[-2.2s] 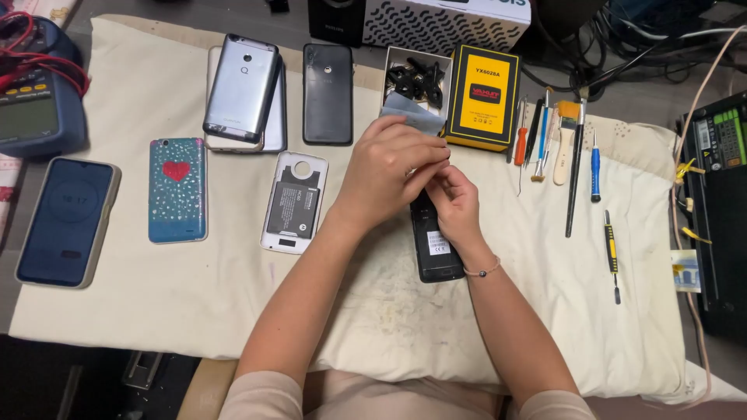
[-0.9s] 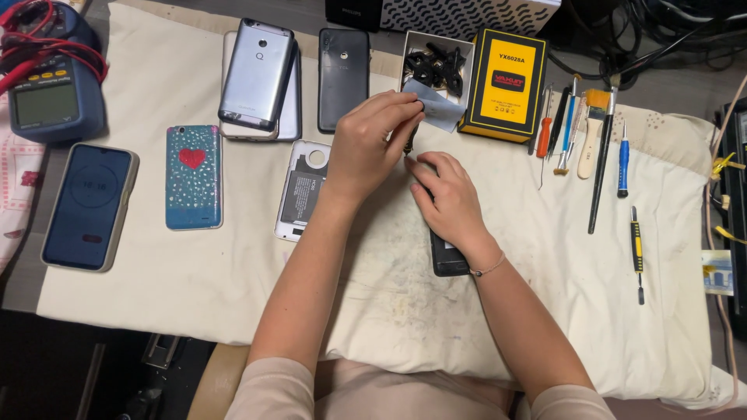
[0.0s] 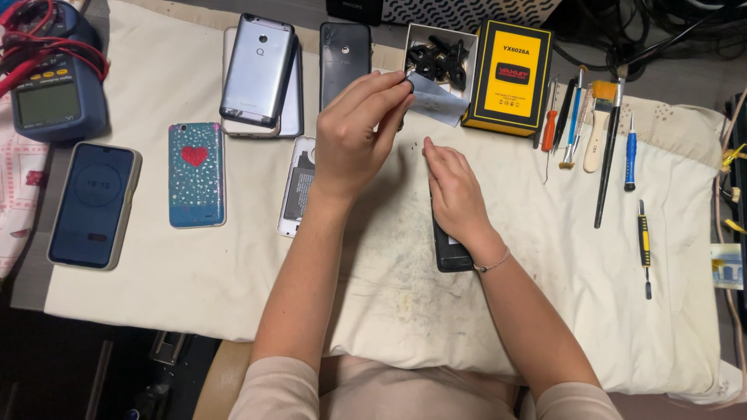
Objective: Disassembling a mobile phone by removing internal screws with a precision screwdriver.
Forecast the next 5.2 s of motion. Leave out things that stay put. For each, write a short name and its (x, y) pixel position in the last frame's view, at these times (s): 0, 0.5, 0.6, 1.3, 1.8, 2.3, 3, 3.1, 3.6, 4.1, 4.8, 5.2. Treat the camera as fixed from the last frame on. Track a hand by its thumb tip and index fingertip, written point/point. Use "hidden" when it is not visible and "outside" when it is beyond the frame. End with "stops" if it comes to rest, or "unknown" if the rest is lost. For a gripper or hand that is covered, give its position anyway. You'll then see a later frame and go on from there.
black and yellow precision screwdriver: (405, 96) (491, 149) (488, 153) (503, 165) (496, 165) (475, 157) (486, 161) (488, 162) (484, 161) (476, 155) (486, 159) (487, 160)
left hand: (408, 97)/(409, 88) (466, 159)/(472, 134) (443, 175)/(439, 148) (453, 261)/(435, 193) (452, 258)/(443, 196) (467, 232)/(441, 172) (490, 161)/(489, 160) (493, 164)/(493, 162) (491, 161)/(492, 161) (479, 146)/(478, 145) (486, 162)/(488, 153) (490, 165)/(493, 158)
right hand: (431, 171)/(424, 138) (460, 170)/(461, 164) (459, 170)/(464, 154) (470, 174)/(484, 167) (465, 174)/(476, 166) (455, 170)/(456, 161) (466, 170)/(468, 176) (471, 171)/(470, 182) (459, 170)/(459, 161) (463, 162)/(454, 158) (474, 161)/(452, 157) (453, 168)/(457, 155)

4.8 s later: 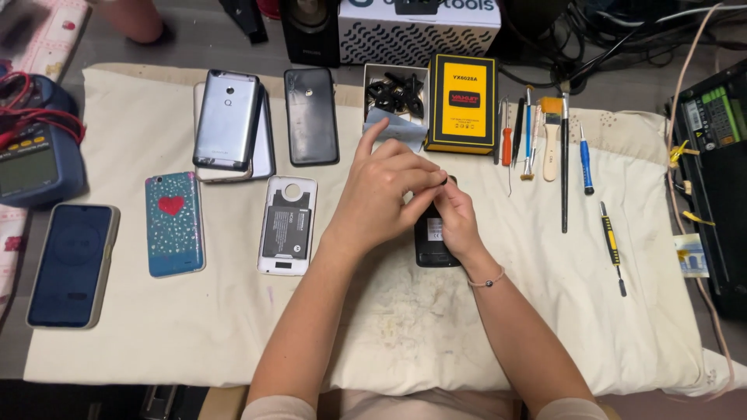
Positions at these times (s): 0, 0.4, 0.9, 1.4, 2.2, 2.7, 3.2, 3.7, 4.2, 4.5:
black and yellow precision screwdriver: (447, 182) (446, 183) (439, 179) (441, 181) (442, 181) (445, 184) (443, 182) (460, 173) (469, 179) (472, 179)
left hand: (443, 186)/(444, 178) (448, 188)/(450, 182) (439, 183)/(443, 175) (438, 182)/(447, 174) (437, 183)/(447, 174) (436, 184)/(447, 174) (437, 182)/(448, 174) (417, 166)/(428, 132) (404, 188)/(407, 181) (369, 170)/(374, 164)
right hand: (439, 184)/(419, 182) (418, 193)/(421, 181) (416, 197)/(422, 186) (429, 192)/(426, 179) (441, 183)/(420, 180) (429, 201)/(420, 184) (414, 203)/(417, 178) (434, 187)/(442, 177) (444, 180)/(457, 175) (445, 179)/(458, 174)

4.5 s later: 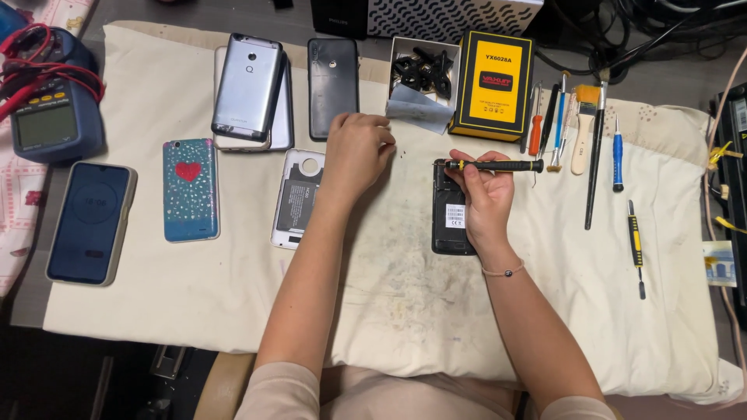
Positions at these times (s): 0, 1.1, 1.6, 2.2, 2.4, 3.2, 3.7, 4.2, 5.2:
black and yellow precision screwdriver: (497, 166) (522, 170) (509, 171) (515, 172) (513, 170) (489, 172) (491, 175) (498, 170) (493, 175)
left hand: (390, 150)/(396, 144) (438, 233)/(445, 161) (432, 235)/(444, 162) (436, 231)/(445, 162) (436, 231)/(444, 161) (448, 194)/(468, 163) (499, 174)/(504, 167) (502, 176)/(508, 171) (494, 175)/(504, 166)
right hand: (469, 164)/(483, 160) (490, 170)/(509, 165) (478, 176)/(492, 170) (483, 177)/(494, 172) (479, 176)/(493, 172) (463, 181)/(478, 177) (468, 178)/(473, 177) (468, 183)/(470, 179) (465, 183)/(465, 164)

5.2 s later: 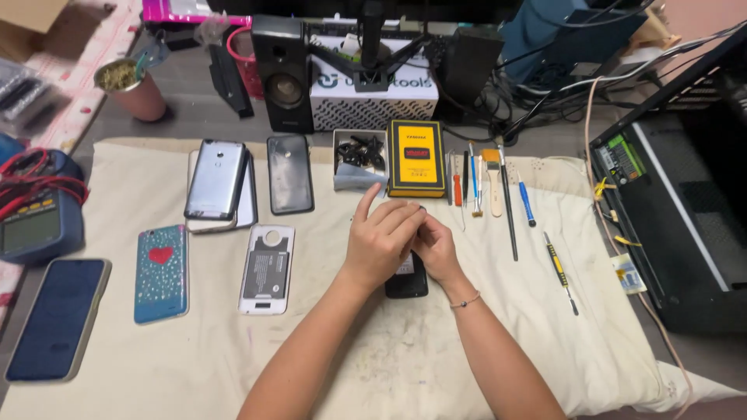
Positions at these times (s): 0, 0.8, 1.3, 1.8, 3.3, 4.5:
right hand: (402, 232)/(401, 217) (410, 222)/(404, 218) (416, 223)/(421, 223) (412, 228)/(415, 211) (414, 226)/(413, 219) (407, 238)/(407, 223)

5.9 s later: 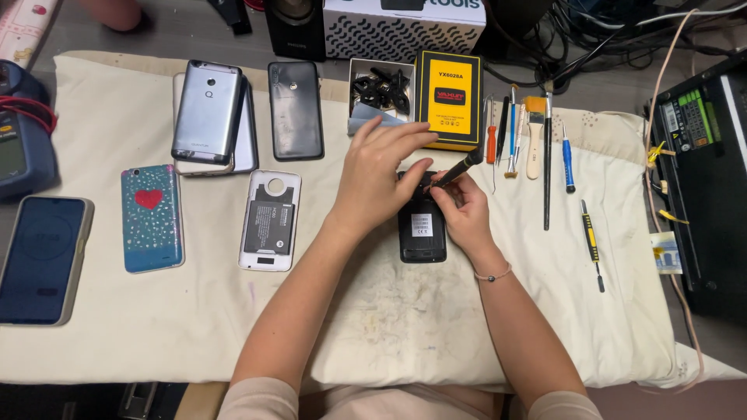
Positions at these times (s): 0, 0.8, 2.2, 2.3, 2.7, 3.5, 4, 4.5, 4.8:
black and yellow precision screwdriver: (456, 170) (488, 174) (491, 178) (492, 176) (493, 174) (461, 182) (462, 187) (466, 186) (464, 181)
opened black phone with white label: (421, 218) (421, 218) (421, 218) (421, 218) (422, 217) (415, 218) (418, 234) stops
left hand: (430, 161)/(437, 137) (415, 180)/(417, 168) (411, 200)/(410, 170) (417, 231)/(417, 173) (406, 250)/(414, 172) (410, 223)/(429, 149) (470, 184)/(472, 179) (470, 189)/(469, 185) (473, 185)/(474, 160)
right hand: (432, 189)/(433, 178) (456, 174)/(467, 167) (457, 185)/(466, 182) (460, 185)/(467, 181) (463, 181)/(468, 178) (435, 195)/(443, 187) (439, 196)/(446, 190) (438, 201)/(438, 194) (440, 190)/(449, 171)

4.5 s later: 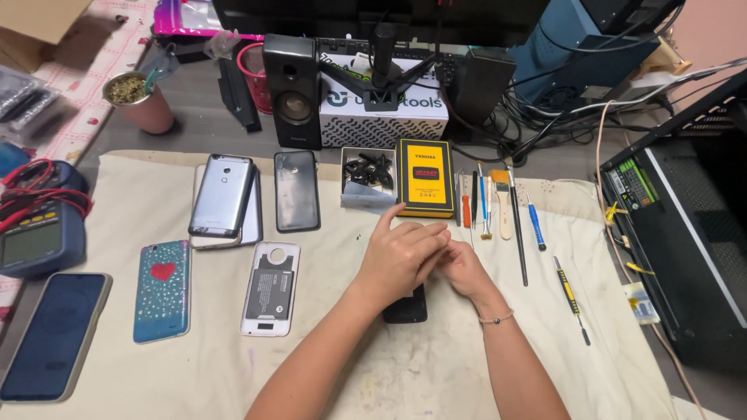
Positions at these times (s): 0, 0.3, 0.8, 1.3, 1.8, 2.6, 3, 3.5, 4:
black and yellow precision screwdriver: (445, 245) (442, 240) (440, 240) (436, 246) (442, 249) (430, 240) (441, 243) stops
left hand: (445, 246)/(444, 244) (447, 243)/(446, 222) (445, 243)/(443, 242) (445, 246)/(450, 234) (440, 253)/(449, 248) (434, 238)/(439, 231) (444, 247)/(447, 240) (449, 251)/(454, 245) (443, 245)/(449, 242)
right hand: (424, 261)/(423, 254) (423, 250)/(430, 233) (432, 247)/(436, 240) (433, 248)/(432, 238) (431, 254)/(436, 235) (421, 255)/(426, 241) (426, 258)/(440, 242) (440, 252)/(446, 250) (431, 253)/(432, 245)

